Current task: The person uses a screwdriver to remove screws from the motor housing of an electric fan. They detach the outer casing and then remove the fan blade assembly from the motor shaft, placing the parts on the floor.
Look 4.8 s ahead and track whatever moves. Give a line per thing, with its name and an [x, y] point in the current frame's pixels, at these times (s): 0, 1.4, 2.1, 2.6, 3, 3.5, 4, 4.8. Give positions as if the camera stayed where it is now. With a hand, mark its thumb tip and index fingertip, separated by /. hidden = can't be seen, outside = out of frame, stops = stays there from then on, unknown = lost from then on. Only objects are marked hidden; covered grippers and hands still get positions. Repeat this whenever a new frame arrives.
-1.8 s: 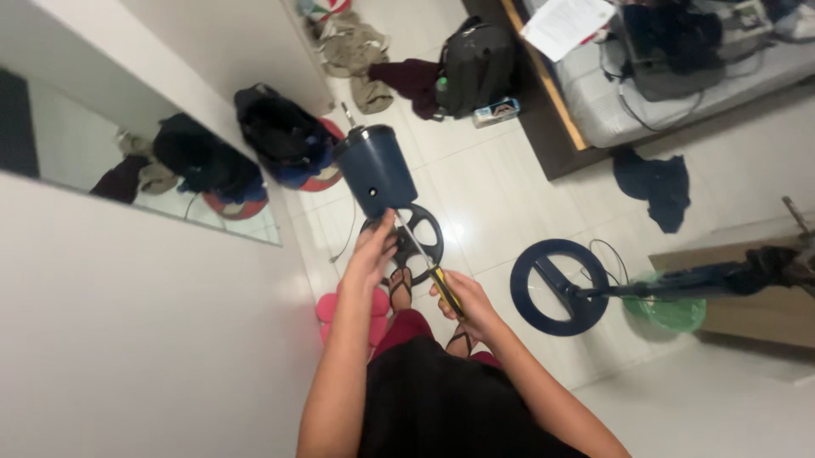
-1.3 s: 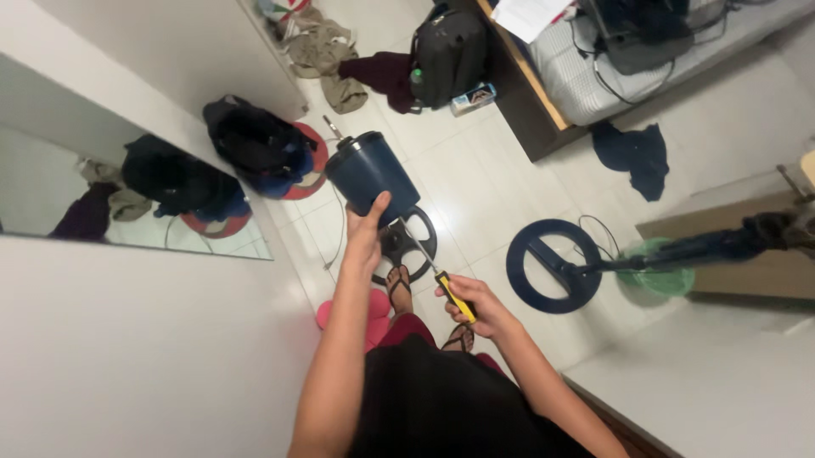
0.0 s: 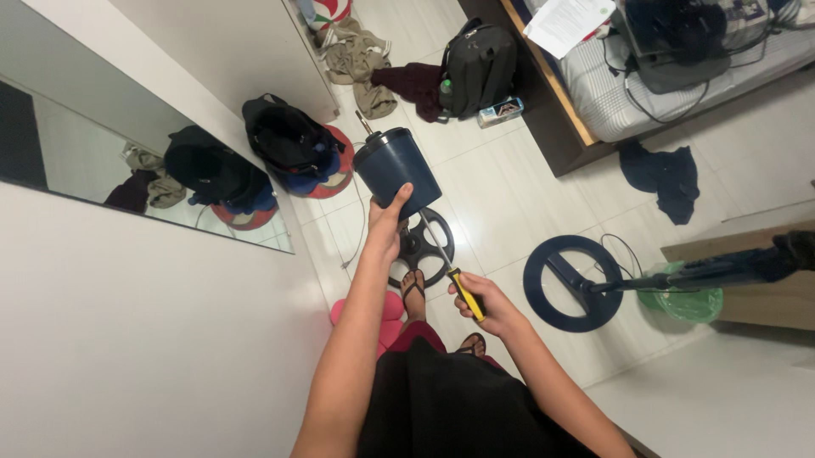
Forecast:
yellow and black screwdriver: [456, 276] [459, 274] [449, 210] [442, 215] [433, 219] [427, 215] [457, 253] [426, 258]
dark blue fan motor housing: [397, 172] [396, 172] [401, 185] [404, 178] [403, 163] [399, 152] stops
left hand: [408, 188]/[397, 182] [406, 184]/[393, 183] [378, 154]/[345, 150] [399, 135]/[341, 134] [407, 122]/[351, 126] [407, 107]/[364, 109] [404, 103]/[392, 92] [402, 103]/[397, 99]
right hand: [462, 274]/[450, 276] [464, 278]/[456, 274] [443, 211]/[430, 207] [436, 203]/[418, 198] [433, 203]/[415, 200] [426, 196]/[414, 194] [440, 269]/[460, 241] [416, 277]/[430, 250]

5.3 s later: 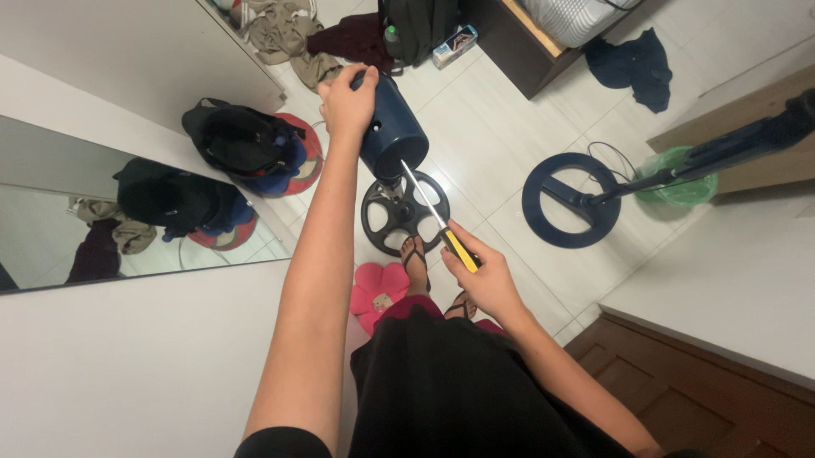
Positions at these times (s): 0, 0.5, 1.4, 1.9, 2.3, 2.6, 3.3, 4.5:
yellow and black screwdriver: [447, 234] [447, 233] [451, 226] [443, 232] [455, 228] [461, 224] [450, 240] [449, 240]
right hand: [444, 256]/[448, 222] [447, 252]/[450, 220] [456, 237]/[453, 211] [442, 247]/[445, 215] [468, 226]/[455, 214] [483, 227]/[459, 232] [446, 262]/[451, 235] [447, 263]/[450, 237]

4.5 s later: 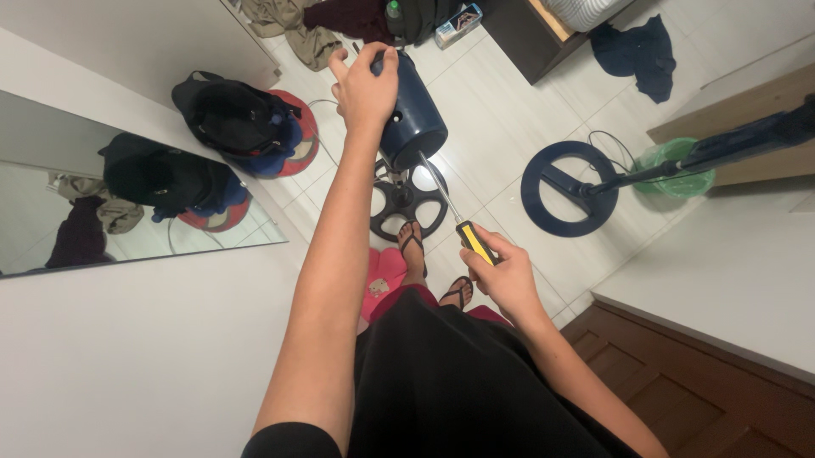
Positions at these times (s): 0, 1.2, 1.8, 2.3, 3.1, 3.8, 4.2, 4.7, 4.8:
left hand: [393, 53]/[387, 50] [393, 54]/[382, 48] [391, 55]/[379, 48] [340, 134]/[350, 135] [433, 184]/[442, 177] [429, 179]/[438, 173] [435, 179]/[442, 182] [432, 176]/[438, 172] [430, 176]/[437, 169]
right hand: [463, 254]/[465, 226] [464, 233]/[476, 216] [460, 239]/[461, 233] [460, 250]/[459, 233] [462, 251]/[453, 250] [462, 247]/[461, 245] [468, 236]/[452, 237] [471, 234]/[457, 235] [482, 234]/[456, 245]

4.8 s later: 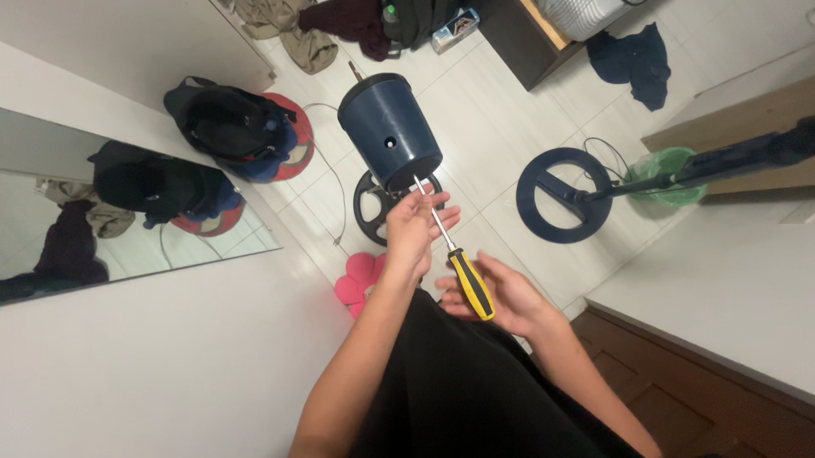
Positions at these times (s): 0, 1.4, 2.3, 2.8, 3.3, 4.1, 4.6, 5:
left hand: [426, 196]/[433, 187] [417, 198]/[422, 188] [421, 201]/[427, 192] [381, 58]/[372, 48] [392, 70]/[391, 71] stops
right hand: [477, 256]/[451, 266] [469, 269]/[458, 263] [469, 262]/[457, 255] [459, 267]/[452, 243] [447, 273]/[447, 247] [448, 272]/[448, 246] [451, 267]/[451, 242] [463, 256]/[443, 256]

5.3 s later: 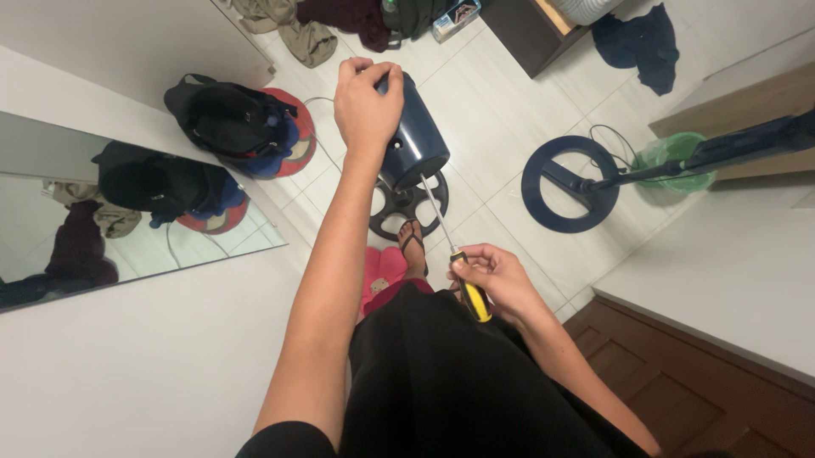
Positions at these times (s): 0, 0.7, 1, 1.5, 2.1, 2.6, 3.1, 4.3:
left hand: [396, 70]/[392, 68] [451, 214]/[448, 202] [435, 202]/[445, 194] [426, 188]/[438, 179] [440, 191]/[449, 188] [426, 183]/[443, 178] [441, 193]/[450, 189] [434, 186]/[448, 180]
right hand: [457, 262]/[457, 256] [447, 263]/[456, 250] [483, 265]/[459, 269] [479, 271]/[457, 268] [468, 270]/[451, 268] [483, 257]/[449, 263] [473, 260]/[456, 264] [491, 263]/[456, 279]

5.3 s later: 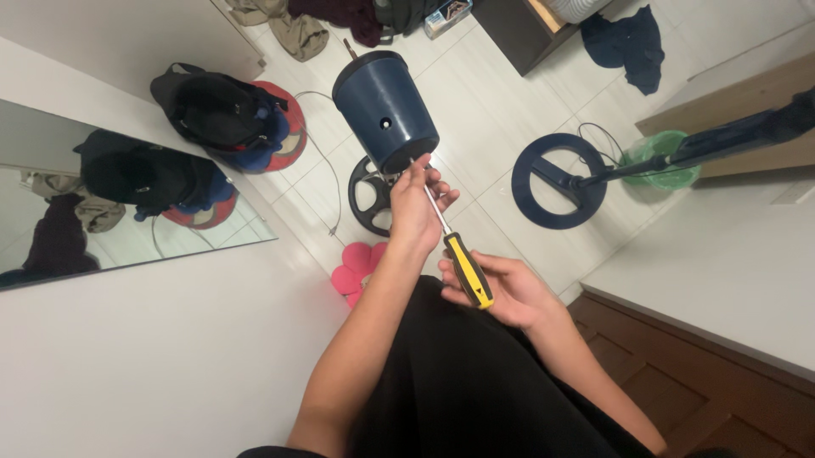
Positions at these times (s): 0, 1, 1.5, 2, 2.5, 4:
yellow and black screwdriver: [453, 242] [453, 238] [464, 228] [461, 232] [456, 235] [462, 244]
right hand: [479, 250]/[449, 253] [465, 239]/[447, 255] [478, 232]/[465, 240] [486, 248]/[464, 248] [480, 246]/[458, 251] [476, 239]/[458, 242]

